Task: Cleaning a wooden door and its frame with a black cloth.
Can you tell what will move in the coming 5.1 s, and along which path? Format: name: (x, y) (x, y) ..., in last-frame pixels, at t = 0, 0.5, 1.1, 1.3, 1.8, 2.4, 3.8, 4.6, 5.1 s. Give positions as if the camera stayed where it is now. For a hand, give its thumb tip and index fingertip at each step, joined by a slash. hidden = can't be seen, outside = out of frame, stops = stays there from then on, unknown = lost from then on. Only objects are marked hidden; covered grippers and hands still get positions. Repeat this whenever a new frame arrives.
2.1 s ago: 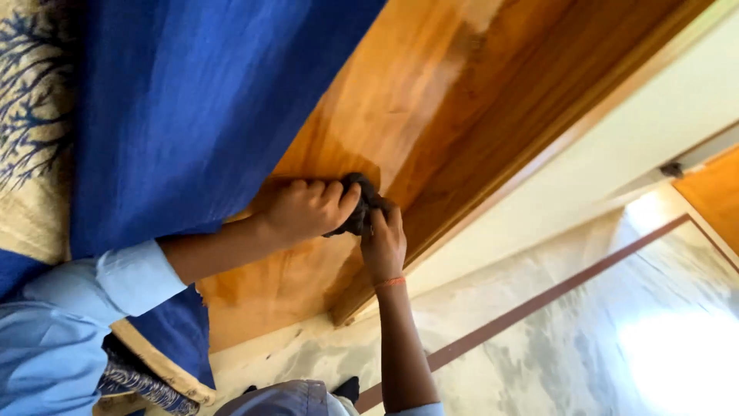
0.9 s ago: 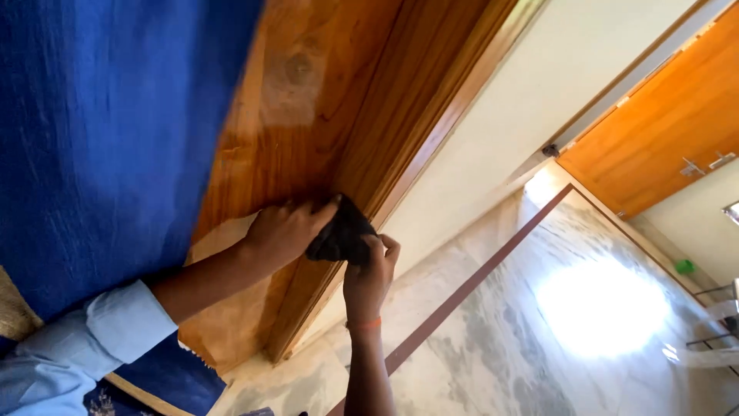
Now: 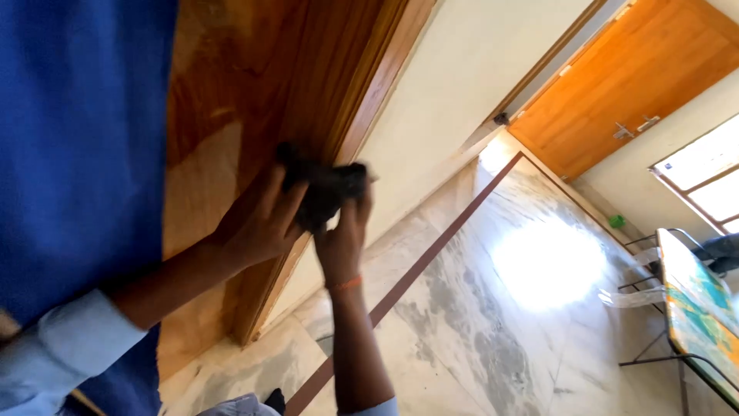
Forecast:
black cloth: (322, 188) (311, 211) (295, 199) (284, 210) (296, 211) (312, 218) (367, 120) (391, 196) (356, 219)
left hand: (304, 217)/(300, 175) (296, 240)/(284, 199) (280, 231)/(264, 184) (269, 230)/(265, 191) (293, 239)/(283, 206) (292, 240)/(286, 208) (342, 162)/(322, 103) (392, 223)/(382, 195) (352, 252)/(330, 228)
right hand: (321, 209)/(337, 181) (319, 223)/(337, 198) (300, 209)/(304, 188) (294, 221)/(292, 204) (314, 226)/(312, 213) (312, 220)/(323, 202) (377, 144)/(390, 115) (397, 208)/(398, 194) (373, 222)/(368, 207)

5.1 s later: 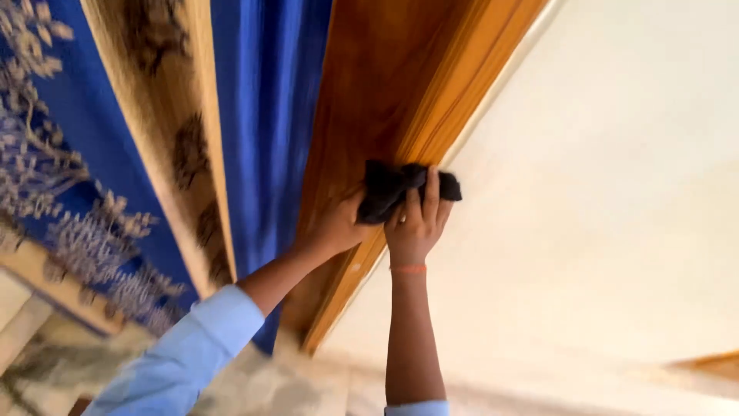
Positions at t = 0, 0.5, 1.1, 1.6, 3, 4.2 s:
black cloth: (400, 188) (440, 159) (390, 212) (510, 373) outside outside
left hand: (380, 216)/(377, 183) (413, 202)/(413, 140) (367, 246)/(361, 207) (488, 380)/(503, 343) outside outside
right hand: (411, 201)/(412, 181) (433, 166)/(463, 139) (392, 213)/(403, 201) (494, 371)/(536, 369) outside outside

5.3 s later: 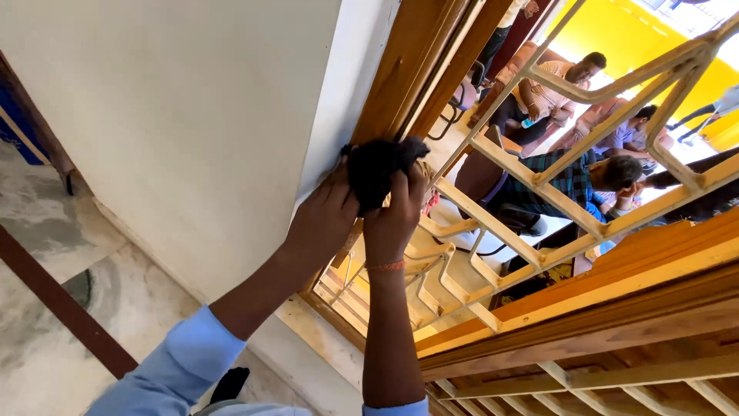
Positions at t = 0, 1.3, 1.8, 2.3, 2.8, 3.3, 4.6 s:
black cloth: (380, 168) (364, 171) (365, 196) (384, 165) (387, 173) (336, 211) (358, 223)
left hand: (349, 199)/(358, 175) (338, 202)/(334, 168) (344, 220)/(347, 199) (349, 203)/(356, 165) (346, 203)/(350, 174) (315, 254)/(316, 222) (329, 256)/(338, 235)
right hand: (374, 179)/(389, 167) (372, 193)/(392, 159) (351, 206)/(376, 180) (376, 178)/(405, 151) (368, 192)/(393, 165) (325, 235)/(346, 210) (341, 246)/(348, 214)

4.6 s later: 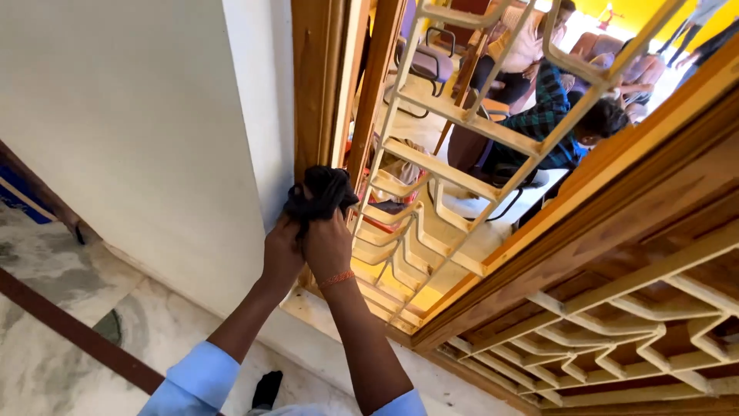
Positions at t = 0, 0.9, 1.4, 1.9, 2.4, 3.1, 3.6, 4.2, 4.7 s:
black cloth: (320, 194) (362, 218) (554, 293) (588, 282) (572, 283) (532, 326) (551, 323) (617, 294) (541, 317)
left hand: (302, 232)/(306, 210) (342, 233)/(344, 208) (541, 282)/(544, 277) (563, 272)/(588, 246) (551, 279)/(564, 257) (479, 332)/(496, 303) (510, 326)/(531, 301) (563, 319)/(575, 290) (525, 339)/(537, 309)
right hand: (307, 218)/(304, 186) (343, 236)/(348, 211) (505, 323)/(534, 312) (526, 281)/(564, 271) (530, 298)/(544, 278) (509, 342)/(544, 327) (542, 331)/(581, 313) (577, 300)/(615, 292) (526, 323)/(550, 316)

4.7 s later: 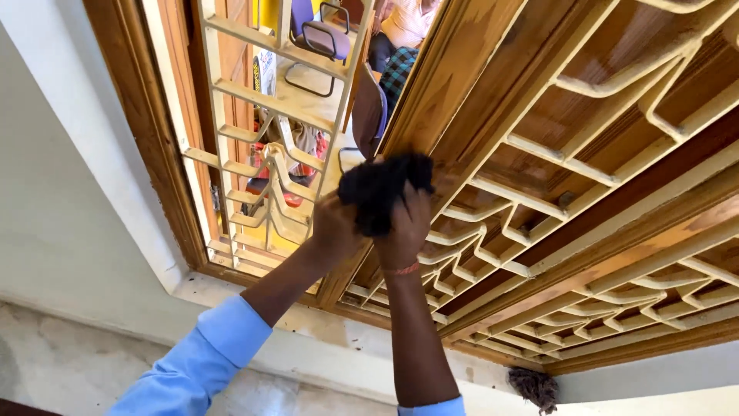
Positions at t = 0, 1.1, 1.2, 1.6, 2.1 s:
black cloth: (383, 188) (515, 360) (556, 385) (612, 354) (668, 283)
left hand: (376, 210)/(378, 181) (488, 356)/(506, 334) (529, 370)/(546, 350) (585, 343)/(601, 312) (661, 290)/(670, 267)
right hand: (375, 197)/(387, 183) (499, 364)/(527, 355) (544, 388)/(581, 381) (599, 372)/(639, 369) (659, 282)/(654, 260)

